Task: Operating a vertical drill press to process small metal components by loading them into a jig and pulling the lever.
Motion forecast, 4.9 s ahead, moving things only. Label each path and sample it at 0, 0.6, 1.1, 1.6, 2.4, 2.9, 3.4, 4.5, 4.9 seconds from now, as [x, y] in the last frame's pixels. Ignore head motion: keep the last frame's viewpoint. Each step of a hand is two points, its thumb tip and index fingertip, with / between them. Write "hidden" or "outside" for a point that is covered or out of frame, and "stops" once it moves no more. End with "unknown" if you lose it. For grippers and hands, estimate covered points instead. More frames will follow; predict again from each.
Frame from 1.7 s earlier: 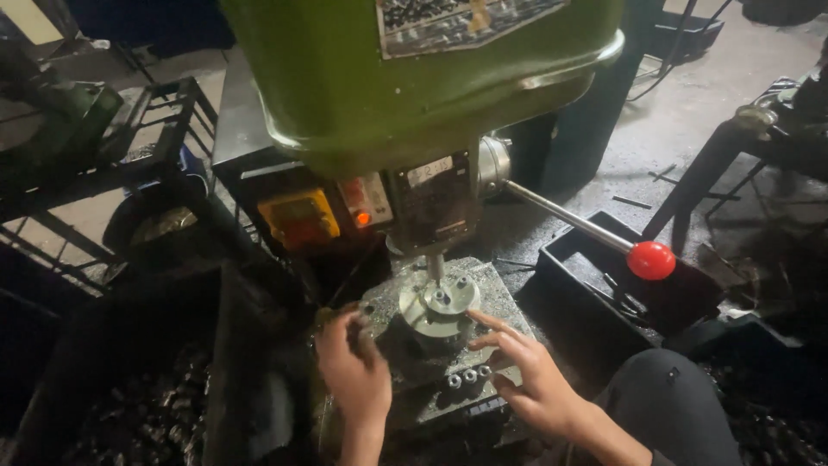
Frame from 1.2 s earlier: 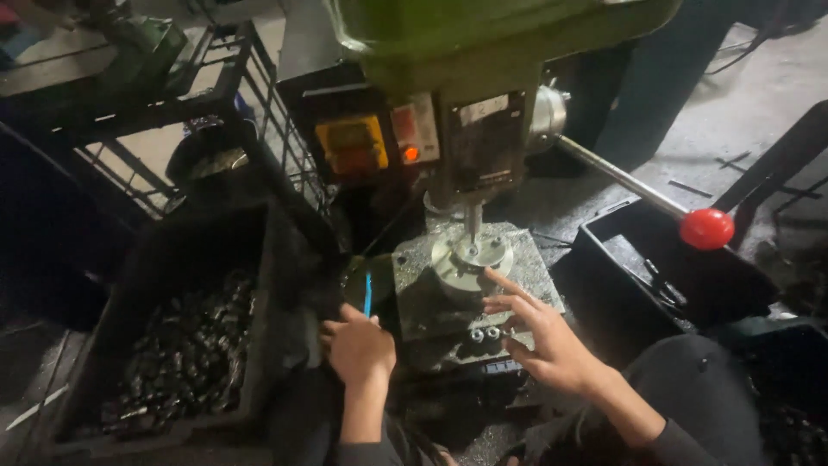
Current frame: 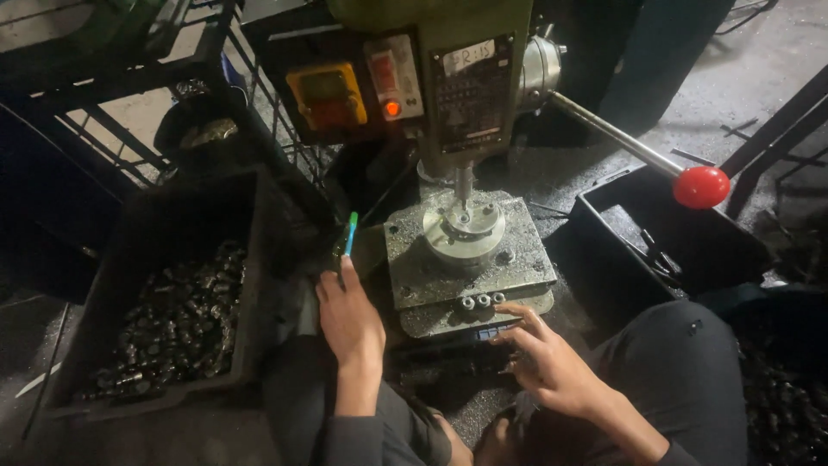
blue toothbrush: [351, 239] [339, 234] [403, 242] [447, 242] [369, 238] [356, 252] [359, 252] [352, 258] [350, 262]
drill press feed lever with red knob: [631, 145] [631, 145] [631, 145] [602, 146] [631, 125] [608, 146] [620, 135] stops
left hand: [348, 297]/[342, 259] [350, 307]/[334, 257] [400, 296]/[393, 265] [437, 277]/[443, 252] [365, 279]/[361, 257] [353, 300]/[339, 257] [359, 284]/[340, 256] [364, 271]/[344, 255] [335, 272]/[313, 256]
right hand: [521, 370]/[493, 346] [515, 356]/[499, 338] outside outside [675, 244]/[686, 186] [691, 242]/[662, 185] [543, 325]/[537, 291] [506, 300]/[490, 289] [497, 299]/[480, 281]

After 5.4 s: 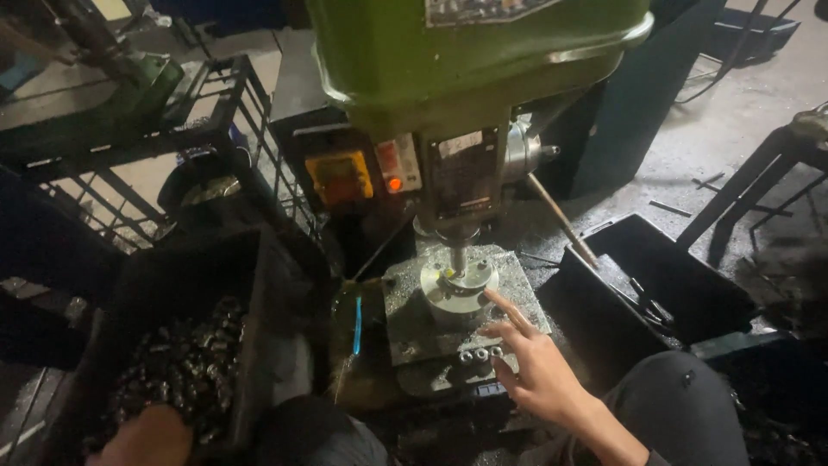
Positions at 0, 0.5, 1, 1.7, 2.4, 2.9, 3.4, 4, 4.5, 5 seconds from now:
small metal component: hidden hidden hidden hidden hidden hidden [261, 394] [366, 367] [378, 349] hidden
left hand: [177, 403]/[167, 424] [193, 429]/[193, 438] [202, 422]/[213, 408] [191, 430]/[205, 404] [195, 427]/[208, 410] [202, 420]/[208, 409] [255, 373]/[268, 370] [372, 365]/[381, 352] [383, 352]/[386, 322] [442, 286]/[447, 252]
right hand: [497, 362]/[482, 341] [485, 383]/[467, 367] [391, 331]/[387, 320] [386, 332]/[385, 326] [385, 287]/[381, 295] [471, 335]/[473, 305] [500, 269]/[502, 228] [488, 323]/[462, 284] [516, 294]/[511, 295] [514, 352]/[501, 326]

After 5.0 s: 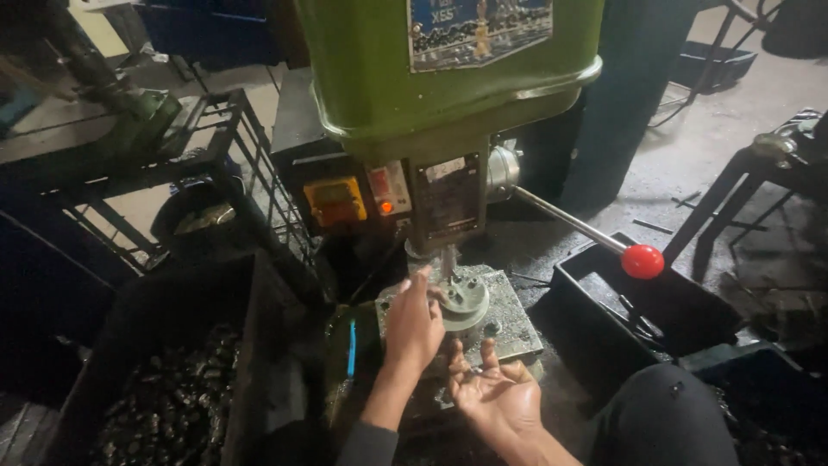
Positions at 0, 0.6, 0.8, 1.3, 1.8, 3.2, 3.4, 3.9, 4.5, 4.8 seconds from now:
small metal component: [445, 294] [446, 293] [440, 292] [550, 371] hidden hidden hidden hidden hidden hidden
left hand: [431, 303]/[435, 270] [451, 298]/[446, 297] [444, 296]/[443, 292] [555, 377]/[531, 337] [663, 413]/[676, 374] [454, 293]/[444, 275] [446, 289]/[443, 270] stops
right hand: [504, 366]/[489, 341] [478, 356]/[485, 334] [485, 352]/[484, 328] [500, 338]/[487, 295] [531, 338]/[474, 292] [511, 332]/[509, 316] [512, 338]/[507, 322] [505, 342]/[498, 326] [503, 336]/[496, 323] [500, 342]/[490, 318]

